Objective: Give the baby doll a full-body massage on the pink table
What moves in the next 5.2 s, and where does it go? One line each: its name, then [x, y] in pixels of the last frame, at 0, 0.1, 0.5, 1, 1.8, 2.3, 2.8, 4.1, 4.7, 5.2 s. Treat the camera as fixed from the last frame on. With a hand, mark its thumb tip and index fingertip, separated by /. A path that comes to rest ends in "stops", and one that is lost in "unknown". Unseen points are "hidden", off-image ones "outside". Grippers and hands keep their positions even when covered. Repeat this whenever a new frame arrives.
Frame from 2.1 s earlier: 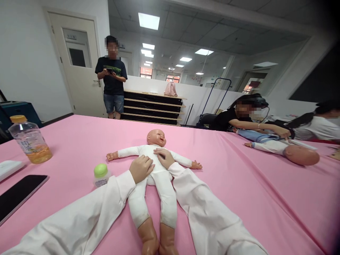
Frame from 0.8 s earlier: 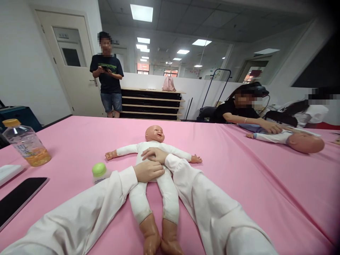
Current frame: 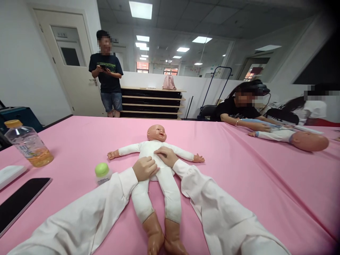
left hand: [159, 168]/[154, 169] [162, 175]/[159, 173] [166, 171]/[166, 169] [155, 158]/[158, 153] [153, 143]/[152, 141] [148, 145]/[145, 142] [135, 143]/[137, 138] [148, 148]/[152, 144] [137, 147]/[139, 145] [147, 148]/[152, 143]
right hand: [157, 153]/[153, 154] [153, 154]/[149, 157] [142, 150]/[140, 150] [154, 146]/[152, 145] [157, 148]/[161, 142] [166, 147]/[169, 144] [173, 145]/[172, 141] [166, 148]/[165, 145] [170, 149]/[169, 143] [166, 150]/[163, 147]

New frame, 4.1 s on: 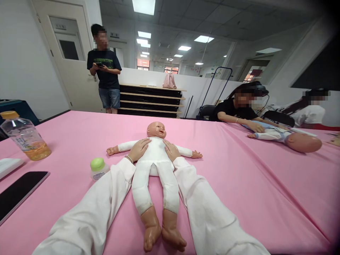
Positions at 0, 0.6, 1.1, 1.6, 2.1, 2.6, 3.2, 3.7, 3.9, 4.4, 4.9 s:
left hand: [148, 144]/[152, 141] [137, 143]/[139, 141] [147, 145]/[151, 140] [139, 145]/[139, 141] [144, 147]/[149, 141] [143, 146]/[143, 140] [130, 144]/[129, 138] [149, 163]/[153, 152] [145, 189]/[152, 173] [141, 195]/[153, 192] [146, 205]/[156, 190]
right hand: [166, 146]/[164, 142] [169, 146]/[169, 141] [165, 147]/[162, 144] [171, 148]/[172, 144] [164, 151]/[163, 144] [170, 150]/[170, 145] [183, 150]/[185, 144] [152, 155]/[147, 150] [153, 172]/[148, 161] [169, 211]/[158, 206] [168, 206]/[162, 182]

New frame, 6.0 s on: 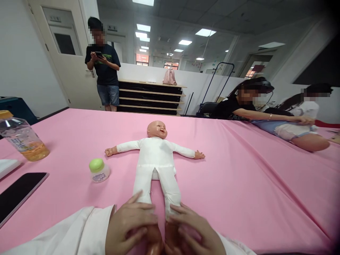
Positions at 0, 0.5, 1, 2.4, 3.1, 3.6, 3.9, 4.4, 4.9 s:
left hand: [144, 227]/[158, 220] [155, 175]/[156, 160] [124, 149]/[123, 139] [117, 152]/[115, 144] [120, 151]/[118, 146] [127, 142]/[112, 135] [134, 128]/[126, 124] [142, 132]/[139, 127] [141, 132]/[138, 126]
right hand: [180, 229]/[168, 215] [157, 169]/[156, 156] [186, 153]/[191, 144] [190, 155]/[196, 147] [189, 157]/[194, 147] [191, 144]/[205, 138] [180, 126]/[186, 128] [171, 134]/[174, 132] [171, 134]/[175, 131]

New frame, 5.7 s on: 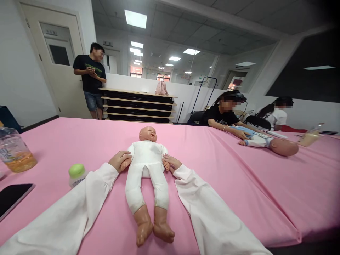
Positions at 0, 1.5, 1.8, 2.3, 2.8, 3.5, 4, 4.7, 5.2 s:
left hand: [127, 163]/[132, 158] [134, 141]/[134, 137] [133, 141]/[130, 133] [129, 159]/[132, 152] [125, 166]/[132, 158] [133, 136]/[133, 137] [134, 139]/[136, 137] [132, 143]/[123, 133] [129, 161]/[133, 153]
right hand: [164, 163]/[163, 159] [161, 141]/[163, 139] [165, 141]/[172, 136] [164, 159]/[163, 151] unknown

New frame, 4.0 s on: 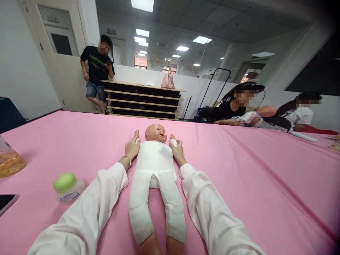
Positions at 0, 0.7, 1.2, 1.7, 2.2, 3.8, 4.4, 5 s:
left hand: [140, 139]/[141, 136] [137, 144]/[127, 131] [133, 168]/[138, 158] [131, 165]/[137, 156] [139, 139]/[132, 133] [127, 170]/[135, 163] [127, 169]/[134, 161] [133, 159]/[131, 150]
right hand: [171, 142]/[175, 141] [173, 148]/[182, 138] [171, 157]/[171, 158] [172, 156]/[171, 157] [176, 141]/[184, 138] [178, 159]/[175, 159] [178, 177]/[173, 164] [183, 157]/[181, 147]

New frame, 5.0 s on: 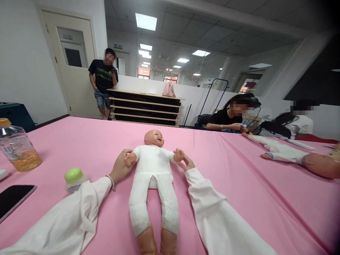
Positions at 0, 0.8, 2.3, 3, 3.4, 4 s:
left hand: [133, 159]/[131, 151] [141, 140]/[137, 138] [138, 141]/[139, 139] [136, 150]/[128, 138] [130, 176]/[138, 171] [137, 137]/[132, 135]
right hand: [176, 159]/[176, 150] [173, 142]/[179, 138] [172, 139]/[172, 139] [173, 154]/[178, 145] [178, 178]/[172, 172] [176, 137]/[176, 134]

